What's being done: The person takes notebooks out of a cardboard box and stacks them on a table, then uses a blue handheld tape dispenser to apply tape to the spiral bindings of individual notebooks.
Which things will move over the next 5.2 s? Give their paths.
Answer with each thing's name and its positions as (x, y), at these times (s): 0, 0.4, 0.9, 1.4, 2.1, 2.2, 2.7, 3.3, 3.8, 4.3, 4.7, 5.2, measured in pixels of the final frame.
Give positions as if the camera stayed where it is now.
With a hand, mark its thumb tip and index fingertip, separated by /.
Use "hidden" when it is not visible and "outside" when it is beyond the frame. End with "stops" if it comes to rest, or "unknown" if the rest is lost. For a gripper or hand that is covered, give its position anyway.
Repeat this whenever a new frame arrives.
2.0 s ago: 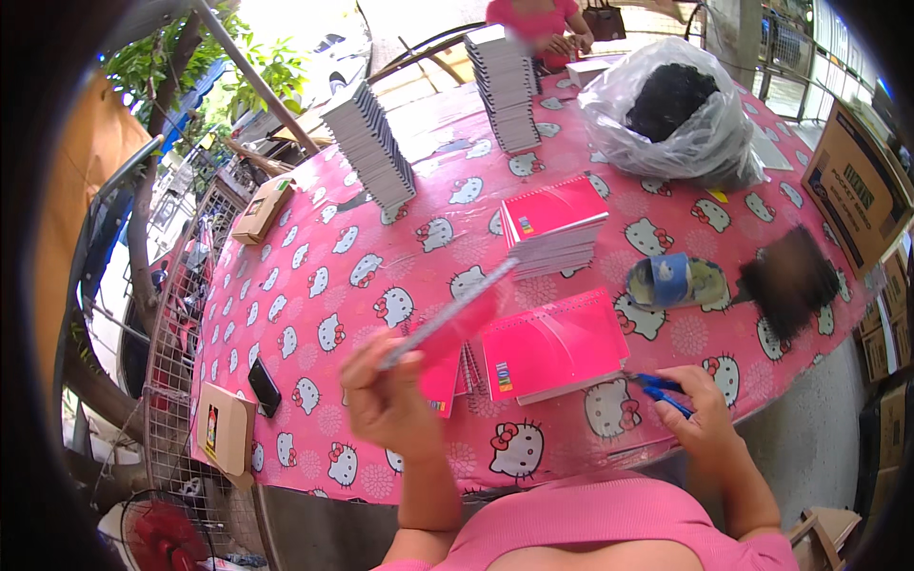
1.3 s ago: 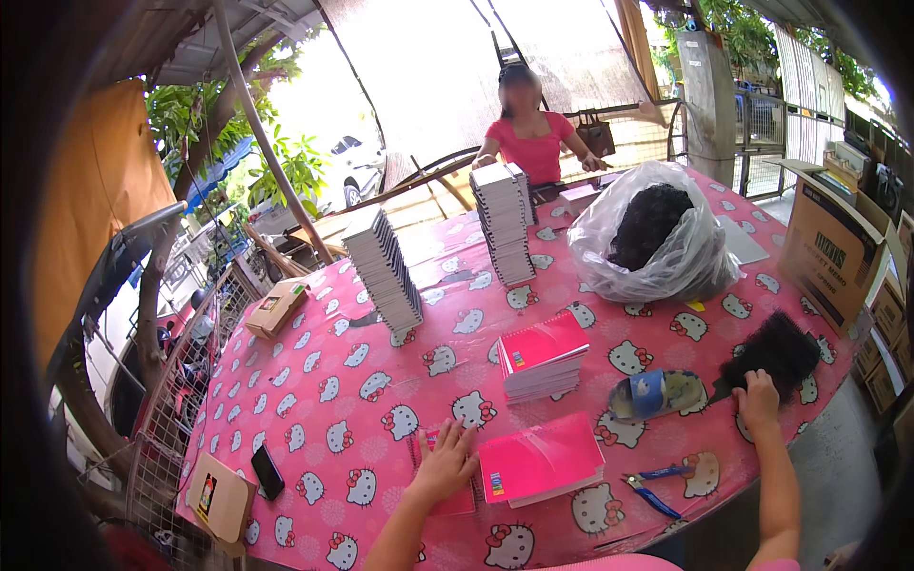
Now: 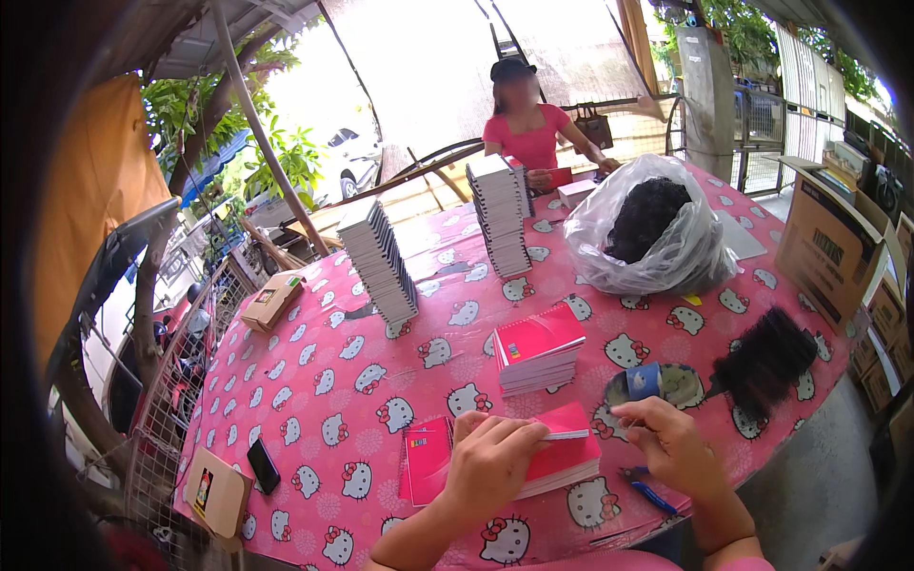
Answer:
pink spiral notebook: (543, 437) (540, 434) (540, 438) (536, 437) (535, 443) (535, 445) (541, 446) (547, 442) (538, 449) (546, 441) (503, 419) (538, 436)
blue-handled pliers: (647, 487) (647, 487) (647, 487) (647, 487) (647, 487) (647, 487) (647, 487) (647, 487) (647, 487) (647, 487) (647, 487) (635, 465)
slipper with blue strap: (654, 387) (654, 387) (654, 387) (654, 387) (654, 387) (654, 387) (654, 371) (639, 352) (577, 384) (551, 379) (648, 376) (648, 376)
black spiral coil: hidden (617, 413) hidden hidden (639, 424) (640, 424) (627, 438) (587, 427) (559, 435) (557, 426) (511, 408) (562, 440)
left hand: (545, 439)/(543, 428) (554, 432)/(546, 418) (554, 434)/(550, 415) (556, 437)/(552, 419) (552, 443)/(554, 425) (556, 446)/(556, 427) (564, 446)/(547, 423) (548, 434)/(527, 404) (486, 425)/(485, 405) (474, 430)/(476, 412) (496, 449)/(469, 445) (553, 486)/(539, 473)
right hand: (627, 433)/(621, 411) (592, 414)/(592, 396) (584, 437)/(586, 416) (572, 441)/(584, 413) (577, 439)/(586, 433) (596, 429)/(597, 424) (662, 389)/(671, 366) (615, 390)/(602, 358) (588, 384)/(575, 357) (591, 390)/(581, 359) (658, 423)/(667, 391) (665, 475)/(675, 447)

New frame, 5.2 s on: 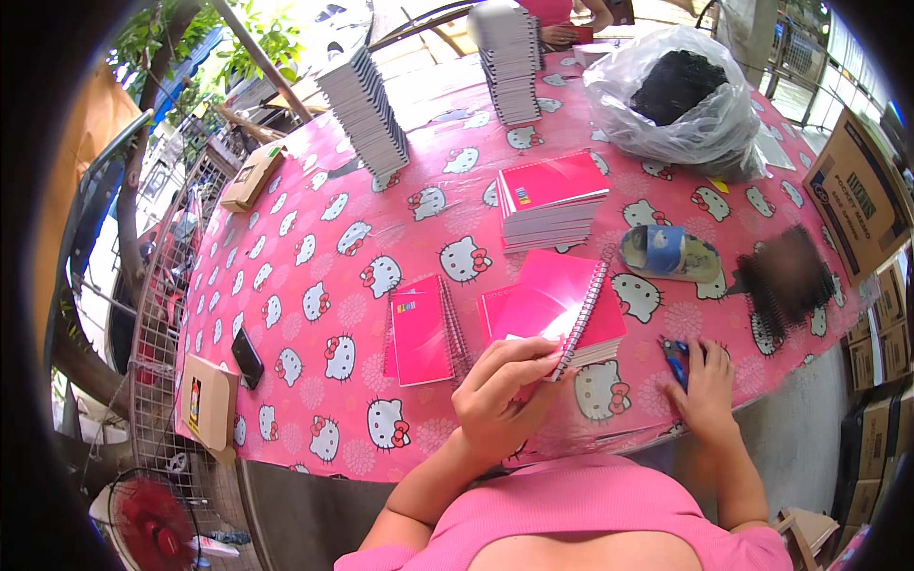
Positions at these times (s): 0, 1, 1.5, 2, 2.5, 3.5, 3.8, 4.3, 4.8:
pink spiral notebook: (550, 305) (415, 338) stops
pink spiral notebook: (600, 320) (600, 320) (600, 320) (600, 320) (600, 320) (568, 299) (573, 304) (575, 303) (554, 311)
blue-handled pliers: (676, 360) (685, 343) (672, 361) stops
left hand: (566, 372)/(553, 355) (373, 350)/(371, 364) (324, 358)/(290, 309) unknown
right hand: (675, 372)/(689, 342) (659, 362)/(684, 328) (749, 297)/(760, 288) (747, 295)/(761, 285) (759, 291)/(766, 282) (646, 303)/(646, 271) (647, 307)/(635, 286) (643, 306)/(636, 282) (616, 305)/(625, 289)

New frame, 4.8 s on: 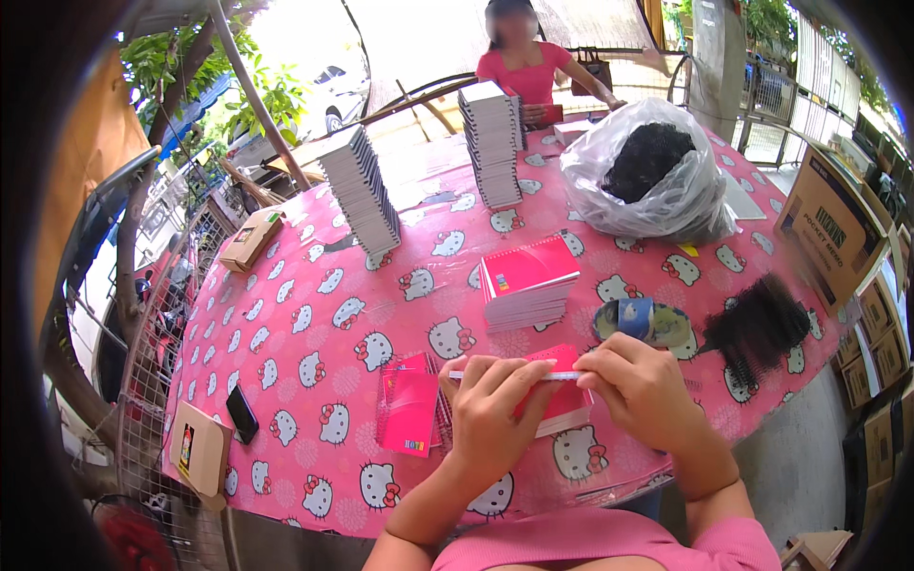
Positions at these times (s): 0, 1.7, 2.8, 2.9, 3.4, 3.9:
pink spiral notebook: (528, 384) (539, 381) (553, 385) (555, 388) (516, 397) (516, 357)
slipper with blue strap: (641, 323) (704, 304) (642, 315) (637, 339) stops
black spiral coil: (614, 375) (601, 378) (575, 370) (574, 372) (516, 382) (532, 356)
left hand: (547, 387)/(548, 364) (565, 383)/(550, 356) (500, 375)/(498, 349) (499, 382)/(493, 351) (499, 391)/(490, 362) (521, 420)/(497, 409)
right hand: (581, 376)/(588, 363) (633, 315)/(636, 286) (669, 328)/(677, 300) (670, 332)/(678, 299) (532, 427)/(531, 377) (625, 433)/(644, 410)

